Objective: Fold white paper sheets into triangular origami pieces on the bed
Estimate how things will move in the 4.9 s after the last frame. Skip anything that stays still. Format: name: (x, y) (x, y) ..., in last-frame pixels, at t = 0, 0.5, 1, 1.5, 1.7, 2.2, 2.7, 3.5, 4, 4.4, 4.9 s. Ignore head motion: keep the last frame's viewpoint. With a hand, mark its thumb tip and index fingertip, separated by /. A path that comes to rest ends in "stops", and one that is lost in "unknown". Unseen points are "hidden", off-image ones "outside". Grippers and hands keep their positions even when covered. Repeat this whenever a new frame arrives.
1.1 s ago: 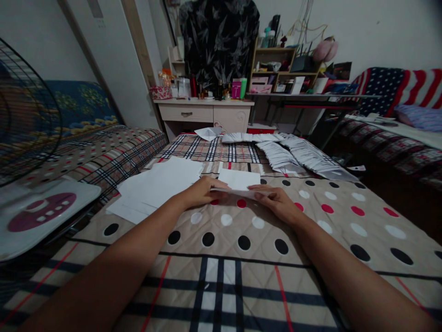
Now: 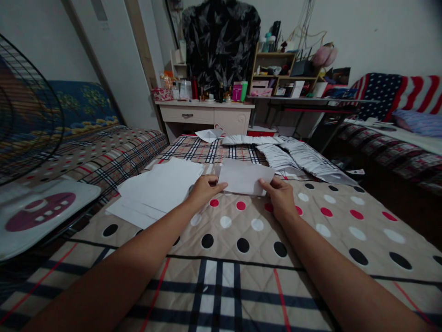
white paper sheet: (244, 179) (241, 172) (244, 168) (243, 168) (242, 170) (240, 184) (238, 188) (240, 188) (242, 189) stops
left hand: (228, 185)/(225, 186) (225, 179)/(218, 186) (229, 177)/(227, 181) (230, 182)/(225, 182) (230, 179)/(224, 179) (232, 183)/(227, 183) (223, 173)/(222, 181) (222, 173)/(220, 173) (224, 176)/(220, 175) stops
right hand: (260, 180)/(259, 177) (255, 182)/(252, 181) (252, 185)/(251, 180) (263, 177)/(259, 181) (257, 181)/(260, 191) (255, 184)/(253, 182) (260, 181)/(261, 183) (262, 180)/(269, 181) (264, 179)/(270, 181) stops

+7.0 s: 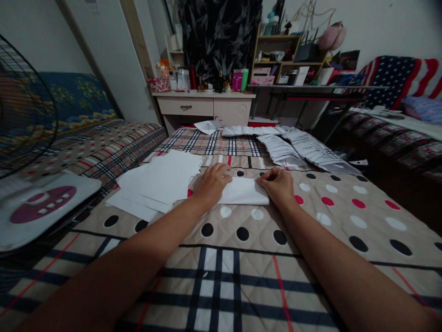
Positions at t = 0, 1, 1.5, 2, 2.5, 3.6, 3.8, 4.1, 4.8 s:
white paper sheet: (242, 191) (243, 190) (239, 191) (238, 190) (237, 179) (252, 190) (247, 192) (237, 191) (258, 162)
left hand: (225, 181)/(231, 182) (226, 197)/(234, 186) (224, 202)/(234, 181) (231, 185)/(227, 175) (229, 172)/(224, 165) (261, 188)/(249, 186) (256, 184)/(242, 183) (239, 169)/(225, 173) (236, 175)/(229, 141)
right hand: (259, 180)/(263, 180) (205, 182)/(223, 166) (252, 193)/(257, 176) (249, 194)/(245, 179) (248, 193)/(240, 184) (255, 189)/(253, 193) (259, 188)/(255, 191) (263, 183)/(260, 187) (268, 178)/(268, 176)

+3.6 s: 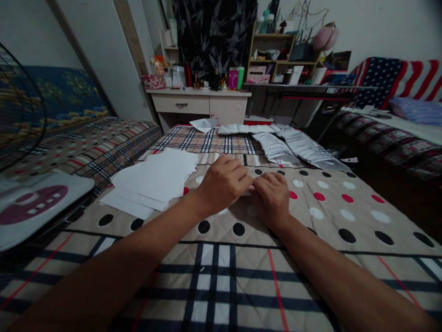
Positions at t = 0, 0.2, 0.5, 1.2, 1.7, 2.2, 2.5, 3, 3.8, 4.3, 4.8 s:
white paper sheet: (247, 186) (243, 189) (233, 187) (254, 160) (245, 177) (238, 188) (237, 189) (235, 183) (235, 178) (233, 178) (234, 175)
left hand: (256, 184)/(244, 183) (251, 180)/(238, 179) (235, 166)/(221, 170) (232, 172)/(225, 138) (232, 170)/(233, 173) (218, 186)/(230, 191) (220, 197)/(230, 195) (222, 194)/(232, 193) (228, 181)/(220, 186) (228, 181)/(220, 183) (227, 174)/(224, 174)
right hand: (250, 185)/(248, 190) (254, 184)/(250, 188) (258, 180)/(255, 183) (263, 175)/(263, 173) (256, 183)/(251, 176) (256, 189)/(244, 188) (258, 194)/(243, 193) (248, 189)/(246, 190) (250, 179)/(248, 185) (247, 178)/(249, 179) (246, 174)/(250, 177)

